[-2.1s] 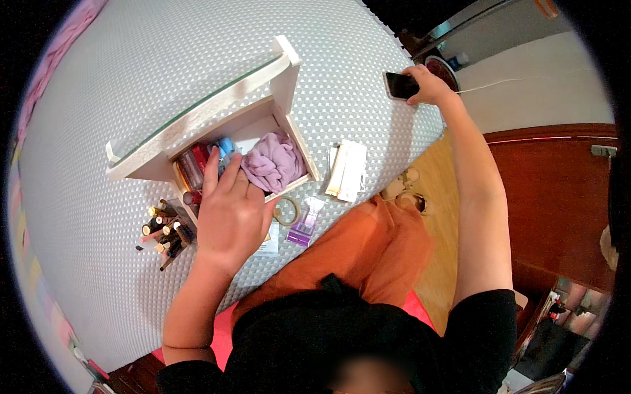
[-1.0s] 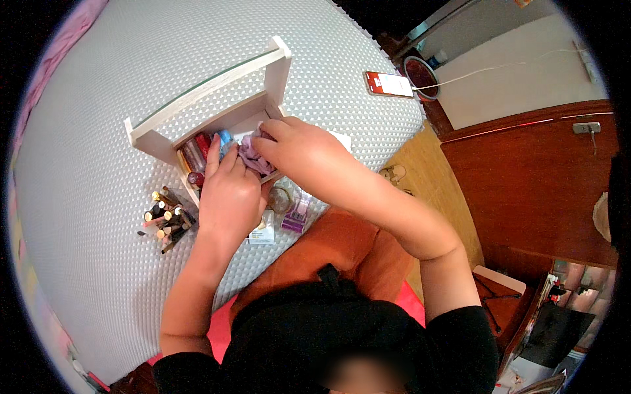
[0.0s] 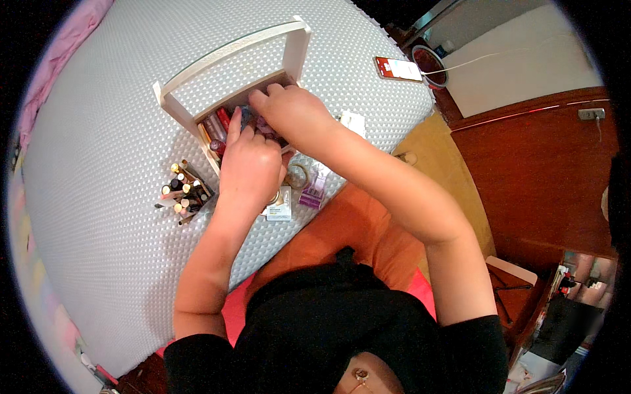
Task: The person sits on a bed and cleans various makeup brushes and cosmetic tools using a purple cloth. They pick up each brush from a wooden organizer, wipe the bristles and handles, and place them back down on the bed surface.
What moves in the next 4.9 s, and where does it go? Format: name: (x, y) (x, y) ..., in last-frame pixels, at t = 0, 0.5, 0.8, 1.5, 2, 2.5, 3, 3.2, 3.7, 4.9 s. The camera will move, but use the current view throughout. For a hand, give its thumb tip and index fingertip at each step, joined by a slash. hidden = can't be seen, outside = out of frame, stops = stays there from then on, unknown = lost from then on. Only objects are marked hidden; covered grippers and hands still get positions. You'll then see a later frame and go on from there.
left hand: (282, 156)/(273, 141) (284, 155)/(277, 143) (285, 157)/(280, 144) (284, 158)/(269, 152) (284, 160)/(271, 152) (287, 155)/(274, 147) (286, 154)/(278, 143) (282, 157)/(274, 148) (283, 155)/(273, 150) (287, 158)/(273, 154)
right hand: (273, 120)/(268, 108) (276, 123)/(272, 116) (277, 129)/(276, 123) (274, 118)/(266, 110) (277, 115)/(272, 112) (274, 118)/(269, 114) (272, 126)/(272, 121) (270, 118)/(270, 112) (272, 118)/(271, 112) (279, 117)/(275, 112)

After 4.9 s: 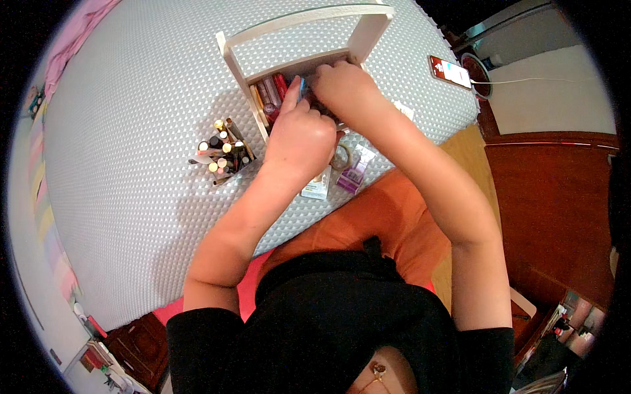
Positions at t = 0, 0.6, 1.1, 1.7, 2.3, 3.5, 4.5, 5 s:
purple cloth: hidden (306, 76) (408, 177) (351, 222) (362, 225) (389, 176) (387, 189) (312, 235)
left hand: (333, 136)/(319, 130) (328, 137)/(322, 122) (346, 141)/(347, 121) (322, 226)/(328, 214) (271, 192)/(270, 181) (279, 187)/(257, 153) (243, 194)/(247, 208) (229, 202)/(215, 189)
right hand: (329, 94)/(326, 89) (324, 82)/(306, 60) (426, 179)/(432, 154) (356, 226)/(348, 199) (364, 229)/(366, 200) (393, 178)/(401, 131) (392, 192)/(386, 153) (319, 238)/(299, 207)

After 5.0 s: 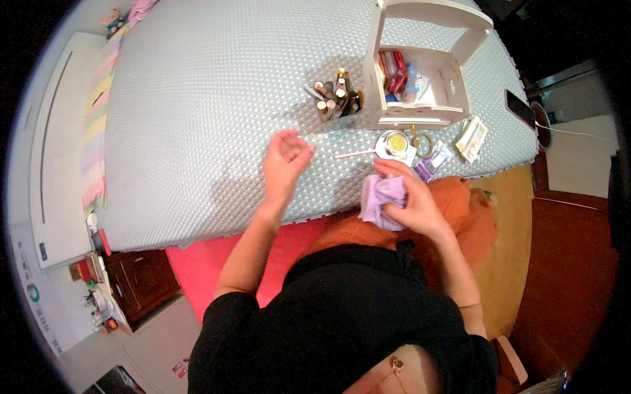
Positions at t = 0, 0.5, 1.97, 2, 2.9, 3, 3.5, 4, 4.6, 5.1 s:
purple cloth: (384, 200) (353, 178) (352, 166) (352, 164) (348, 162) (351, 161) (358, 174) (365, 195) (356, 168) (355, 169)
wide black foundation brush: hidden hidden hidden hidden (244, 139) (254, 154) (345, 142) (343, 152) (348, 156) (339, 195)
left hand: (313, 148)/(301, 134) (318, 137)/(302, 103) (268, 162)/(250, 124) (267, 161)/(245, 124) (240, 143)/(229, 136) (228, 149)/(218, 143) (344, 146)/(331, 126) (331, 133)/(322, 117) (339, 165)/(354, 161) (340, 182)/(355, 173)
right hand: (389, 204)/(380, 170) (363, 184)/(360, 161) (364, 176)/(356, 144) (363, 175)/(355, 144) (360, 183)/(356, 145) (362, 178)/(356, 146) (346, 168)/(346, 156) (353, 198)/(355, 179) (364, 184)/(353, 161) (359, 191)/(342, 171)

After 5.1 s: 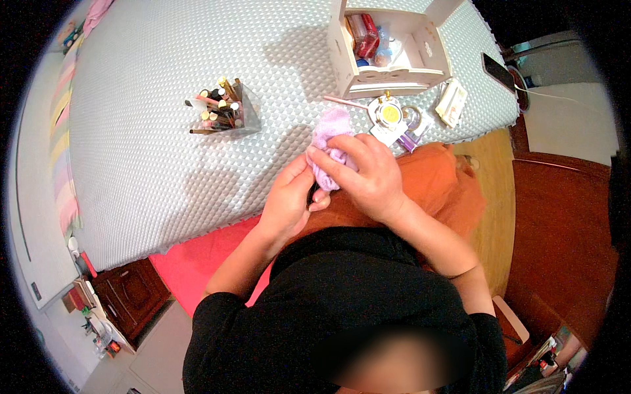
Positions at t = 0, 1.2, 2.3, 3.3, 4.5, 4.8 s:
purple cloth: (332, 146) (359, 137) (361, 156) (348, 180) (375, 148) (360, 153)
wide black foundation brush: (317, 177) (306, 125) stops
olive green cosmetic pencil: hidden hidden (257, 149) (314, 138) (344, 171) (336, 182)
left hand: (316, 162)/(332, 150) (311, 145)/(300, 124) (224, 133)/(223, 121) (310, 130)/(315, 120) (346, 176)/(350, 183) (338, 171)/(345, 173)
right hand: (339, 170)/(318, 149) (368, 147)/(353, 123) (369, 154)/(363, 128) (336, 183)/(337, 161) (374, 129)/(365, 117) (357, 147)/(357, 124)

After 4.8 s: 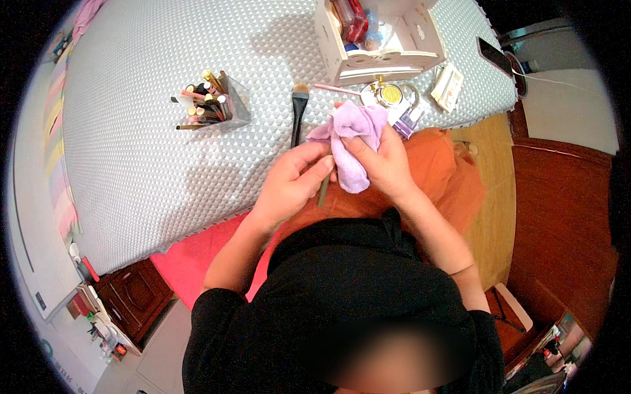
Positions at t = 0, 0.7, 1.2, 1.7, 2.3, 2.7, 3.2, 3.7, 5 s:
purple cloth: (353, 141) (366, 146) (362, 151) (349, 135) (333, 171) (337, 169) (363, 148) (364, 139) (370, 154)
olive green cosmetic pencil: (328, 171) (287, 121) stops
thin black makeup brush: hidden hidden hidden (289, 143) (293, 133) (304, 139) (311, 130) (341, 157) (280, 125)
left hand: (330, 160)/(338, 162) (281, 132)/(276, 119) (237, 121)/(225, 116) (255, 123)/(261, 115) (258, 102)/(261, 97) (285, 109)/(286, 106) (318, 137)/(319, 135) (337, 172)/(338, 164) (257, 130)/(244, 119)
right hand: (349, 135)/(349, 111) (359, 140)/(361, 121) (355, 146)/(358, 125) (350, 133)/(344, 107) (328, 179)/(325, 158) (332, 174)/(330, 150) (359, 144)/(356, 128) (355, 134)/(357, 118) (362, 148)/(360, 134)

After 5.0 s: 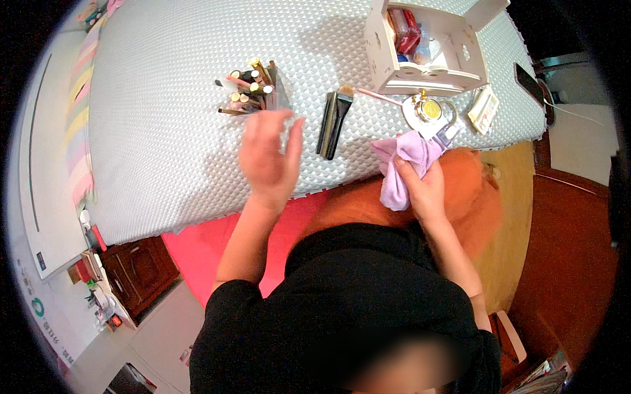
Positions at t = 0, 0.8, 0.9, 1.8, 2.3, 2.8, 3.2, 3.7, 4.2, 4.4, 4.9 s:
purple cloth: (405, 165) (403, 154) (399, 150) (392, 175) (391, 178) (397, 156) (412, 151) (405, 164) (404, 164) (401, 164) (398, 165)
orange-handled makeup brush: hidden (311, 143) (335, 145) (352, 120) (373, 125) (384, 145) (384, 167) (316, 120) (320, 125) (312, 127) (312, 127)
left hand: (299, 125)/(289, 112) (275, 100)/(271, 91) (306, 104)/(302, 93) (313, 79)/(312, 74) (375, 138)/(381, 133) (378, 165)/(385, 148) (378, 179)/(377, 171) (316, 132)/(316, 122) (320, 135)/(316, 123) (360, 175)/(361, 163) (413, 371)/(412, 355)
right hand: (399, 158)/(398, 144) (401, 152)/(401, 129) (398, 147)/(396, 123) (378, 178)/(374, 161) (391, 167)/(382, 153) (384, 159)/(384, 138) (402, 142)/(400, 128) (399, 157)/(398, 142) (393, 157)/(393, 143) (392, 159)/(393, 143) (390, 160)/(388, 148)

